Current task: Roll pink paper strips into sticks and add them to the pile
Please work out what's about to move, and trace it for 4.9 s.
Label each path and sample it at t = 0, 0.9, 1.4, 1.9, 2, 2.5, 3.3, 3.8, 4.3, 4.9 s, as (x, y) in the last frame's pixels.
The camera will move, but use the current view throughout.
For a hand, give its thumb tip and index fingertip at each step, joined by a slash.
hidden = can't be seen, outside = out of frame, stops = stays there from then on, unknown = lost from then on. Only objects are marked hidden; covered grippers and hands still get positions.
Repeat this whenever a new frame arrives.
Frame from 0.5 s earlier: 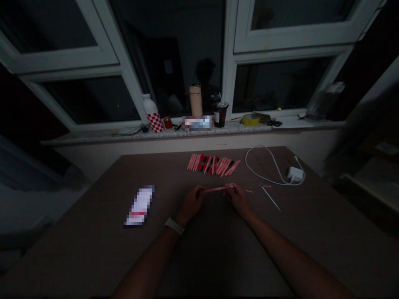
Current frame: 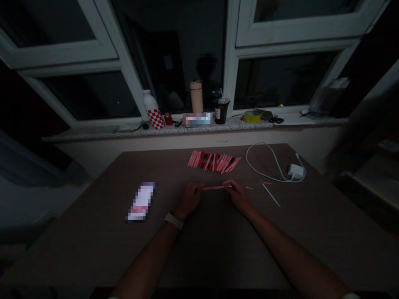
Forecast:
pink pen barrel half: (207, 189) (193, 182) (192, 182) (196, 183) (195, 185) (198, 184) (201, 189) (195, 183) stops
pink pen barrel half with tip: (219, 187) (224, 186) (228, 185) (225, 187) (224, 186) (224, 189) (222, 189) (225, 185) (228, 181) (229, 184)
thin white pen refill: hidden (207, 191) (212, 202) (212, 202) (212, 202) (207, 206) (213, 196) (217, 196) stops
left hand: (203, 185)/(203, 191) (190, 181)/(192, 182) (189, 179)/(190, 182) (194, 184)/(198, 184) (196, 185)/(200, 184) (195, 184)/(195, 183) (200, 190)/(198, 188) (195, 183)/(195, 183) stops
right hand: (226, 186)/(223, 186) (228, 188)/(225, 185) (230, 185)/(228, 183) (230, 188)/(227, 187) (229, 188)/(227, 187) (214, 208)/(213, 204) (221, 194)/(220, 192) (228, 186)/(228, 187) (233, 181)/(236, 174) (232, 182)/(232, 177)

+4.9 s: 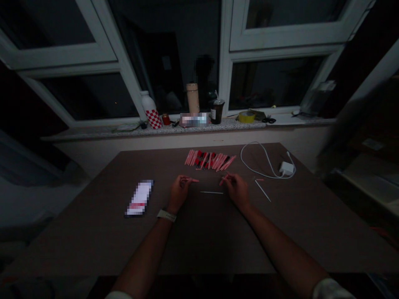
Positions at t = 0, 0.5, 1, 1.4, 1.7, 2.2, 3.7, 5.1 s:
left hand: (191, 179)/(189, 179) (197, 184)/(192, 185) (194, 177)/(195, 176) (196, 170)/(197, 168) (197, 169)/(198, 168) (198, 169)/(197, 169) (201, 190)/(206, 187) (205, 190)/(209, 188)
right hand: (225, 179)/(226, 174) (223, 183)/(224, 181) (222, 185)/(221, 183) (232, 177)/(232, 178) (249, 175)/(252, 174) (251, 176)/(255, 178) (213, 190)/(214, 189) (213, 189)/(211, 188)

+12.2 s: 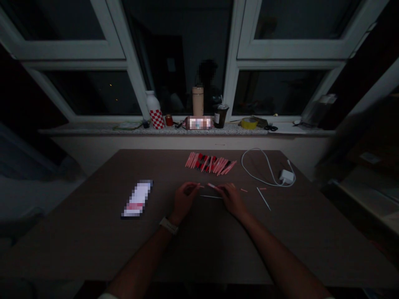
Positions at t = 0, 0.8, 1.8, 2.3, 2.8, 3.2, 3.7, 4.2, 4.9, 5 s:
left hand: (200, 187)/(198, 186) (202, 189)/(202, 186) (204, 194)/(206, 185) (196, 187)/(198, 184) (194, 187)/(195, 185) (194, 186)/(195, 185) (194, 187)/(195, 185) (194, 188)/(195, 185) (193, 189)/(192, 184) (193, 190)/(191, 184)

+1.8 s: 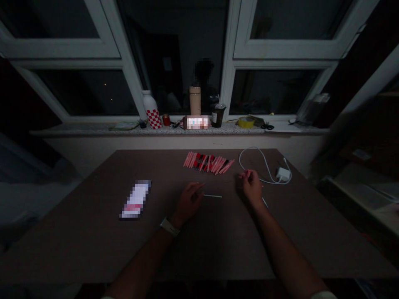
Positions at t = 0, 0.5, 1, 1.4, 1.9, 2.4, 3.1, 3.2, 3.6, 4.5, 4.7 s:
left hand: (203, 193)/(205, 184) (195, 187)/(197, 183) (193, 186)/(194, 184) (193, 186)/(193, 185) (193, 186)/(194, 184) (192, 187)/(194, 184) (191, 189)/(190, 183) (191, 189)/(189, 183) (192, 187)/(190, 187) (195, 186)/(200, 181) (194, 185)/(197, 184)

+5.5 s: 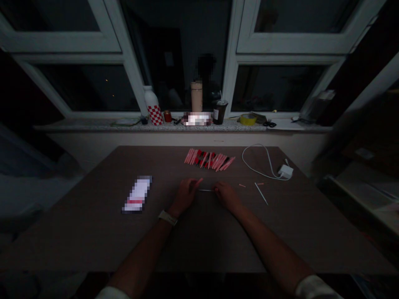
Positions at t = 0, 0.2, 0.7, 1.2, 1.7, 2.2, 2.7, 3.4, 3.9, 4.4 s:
thin white pen refill: (208, 190) (208, 190) (208, 190) (208, 190) (208, 190) (208, 191) (212, 181) (210, 182) (211, 183) (210, 188)
left hand: (199, 184)/(198, 183) (200, 186)/(200, 185) (203, 188)/(203, 186) (204, 190)/(205, 188) (204, 190)/(205, 187) (202, 186)/(201, 185) (196, 184)/(199, 182) (197, 184)/(201, 182) (197, 185)/(201, 183) (203, 189)/(205, 187)
right hand: (216, 189)/(213, 191) (217, 186)/(213, 186) (215, 187)/(211, 187) (213, 188)/(209, 187) (212, 188)/(209, 186) (216, 189)/(215, 190) (223, 184)/(217, 183) (224, 185)/(216, 183) (224, 186)/(216, 183) (216, 188)/(210, 186)

